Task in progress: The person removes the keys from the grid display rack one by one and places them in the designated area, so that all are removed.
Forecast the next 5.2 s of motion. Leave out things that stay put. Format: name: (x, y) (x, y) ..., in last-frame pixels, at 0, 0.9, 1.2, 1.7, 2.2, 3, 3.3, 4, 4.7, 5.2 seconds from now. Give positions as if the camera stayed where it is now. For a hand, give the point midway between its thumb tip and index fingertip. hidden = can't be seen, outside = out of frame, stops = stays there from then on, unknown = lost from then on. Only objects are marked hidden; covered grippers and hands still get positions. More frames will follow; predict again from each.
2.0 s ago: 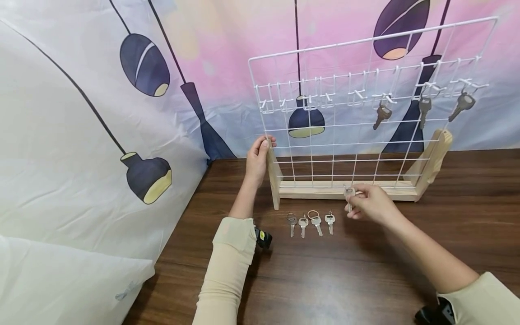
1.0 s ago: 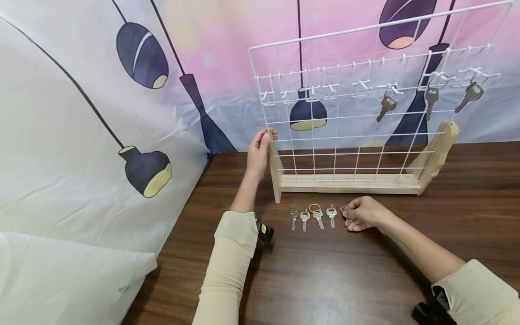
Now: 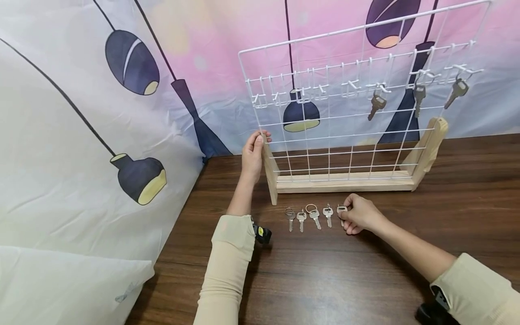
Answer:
silver key with ring: (377, 105) (377, 105) (377, 103) (380, 105) (386, 112) (401, 108) (408, 123) (369, 184) (359, 206) (356, 214)
right hand: (335, 213) (387, 103) (371, 102) (370, 103) (377, 111) (391, 108) (396, 124) (361, 183) (351, 209) (349, 216)

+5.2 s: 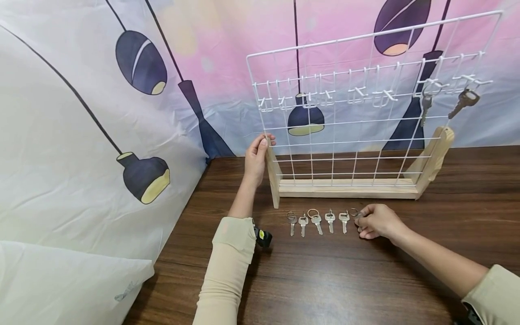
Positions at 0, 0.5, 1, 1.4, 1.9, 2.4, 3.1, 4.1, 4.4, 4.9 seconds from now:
silver key with ring: (426, 105) (426, 105) (426, 105) (426, 105) (426, 105) (426, 101) (433, 97) (436, 117) (424, 133) (404, 156)
right hand: (351, 222) (351, 223) (351, 221) (375, 186) (429, 108) (423, 99) (431, 97) (434, 116) (420, 131) (399, 155)

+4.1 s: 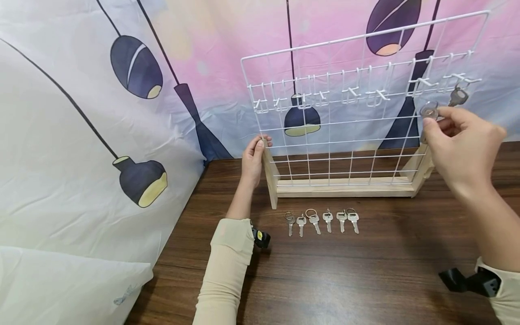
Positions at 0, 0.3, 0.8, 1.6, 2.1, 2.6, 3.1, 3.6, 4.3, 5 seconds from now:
silver key with ring: (428, 116) (417, 131) (399, 155) (379, 188) (373, 206) (368, 217) stops
right hand: (426, 114) (414, 129) (394, 153) (373, 187) (366, 208) (362, 222) (362, 222) (363, 222) (364, 214) (440, 136)

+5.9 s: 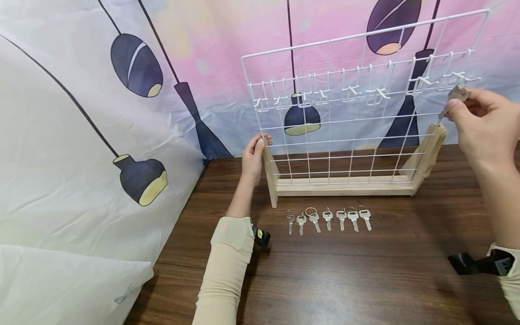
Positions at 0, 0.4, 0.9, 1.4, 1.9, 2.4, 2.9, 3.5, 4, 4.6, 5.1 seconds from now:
silver key with ring: (457, 97) (463, 96) (473, 95) (451, 121) (415, 153) (398, 180) (391, 196) (382, 213) (380, 216) stops
right hand: (448, 97) (453, 96) (464, 95) (443, 122) (407, 151) (392, 176) (385, 196) (376, 214) (372, 218) stops

